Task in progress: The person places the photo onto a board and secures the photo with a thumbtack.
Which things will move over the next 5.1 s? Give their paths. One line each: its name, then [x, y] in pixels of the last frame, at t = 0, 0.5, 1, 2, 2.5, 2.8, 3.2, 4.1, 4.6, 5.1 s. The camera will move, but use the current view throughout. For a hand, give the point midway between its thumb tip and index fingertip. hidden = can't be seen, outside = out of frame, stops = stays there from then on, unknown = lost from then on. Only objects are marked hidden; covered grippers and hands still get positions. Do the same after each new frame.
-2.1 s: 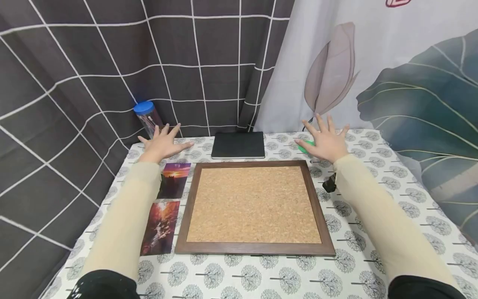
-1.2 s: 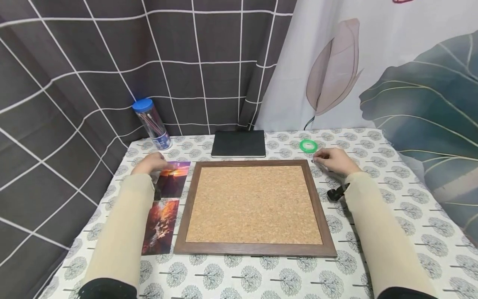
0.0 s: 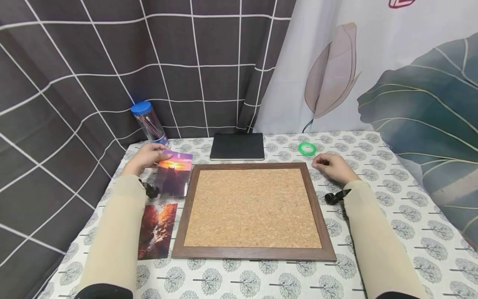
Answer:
purple sunset horse photo: [174, 174] [181, 162] [204, 184] [216, 193] stops
small white thumbtack: [313, 163] [311, 160] [286, 153] [242, 158] [219, 175] stops
left hand: [172, 153] [175, 146] [198, 167] [212, 177] stops
right hand: [317, 165] [315, 159] [290, 152] [245, 157] [221, 175] stops

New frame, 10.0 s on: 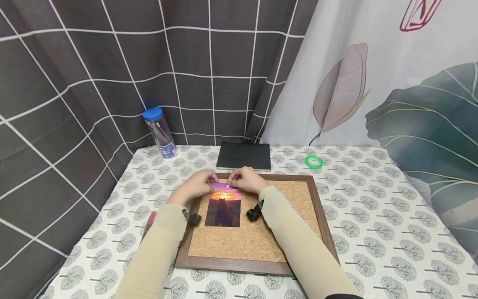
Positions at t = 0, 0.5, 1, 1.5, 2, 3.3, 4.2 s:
red autumn stream photo: [152, 219] [152, 219] [152, 219] [152, 219] hidden [159, 238] [169, 219]
left hand: [219, 186] [220, 186] [220, 187] [220, 187] [213, 185] [155, 214] [170, 196]

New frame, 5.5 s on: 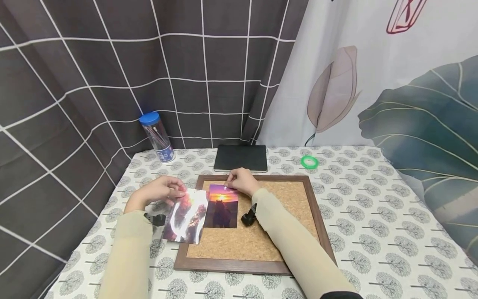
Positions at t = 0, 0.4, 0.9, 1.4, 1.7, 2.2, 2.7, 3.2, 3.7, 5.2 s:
red autumn stream photo: [186, 215] [188, 212] [203, 197] [229, 191] [243, 191] [255, 202] [257, 203] [261, 205] stops
small white thumbtack: hidden hidden hidden hidden hidden [321, 186] [321, 186] [320, 184] [311, 177] [261, 187]
left hand: [186, 195] [188, 192] [196, 178] [222, 173] [236, 173] [250, 185] [252, 187] stops
right hand: [229, 185] [230, 186] [234, 176] [302, 166] [328, 176] [326, 186] [325, 187] [324, 184] [313, 177] [262, 186]

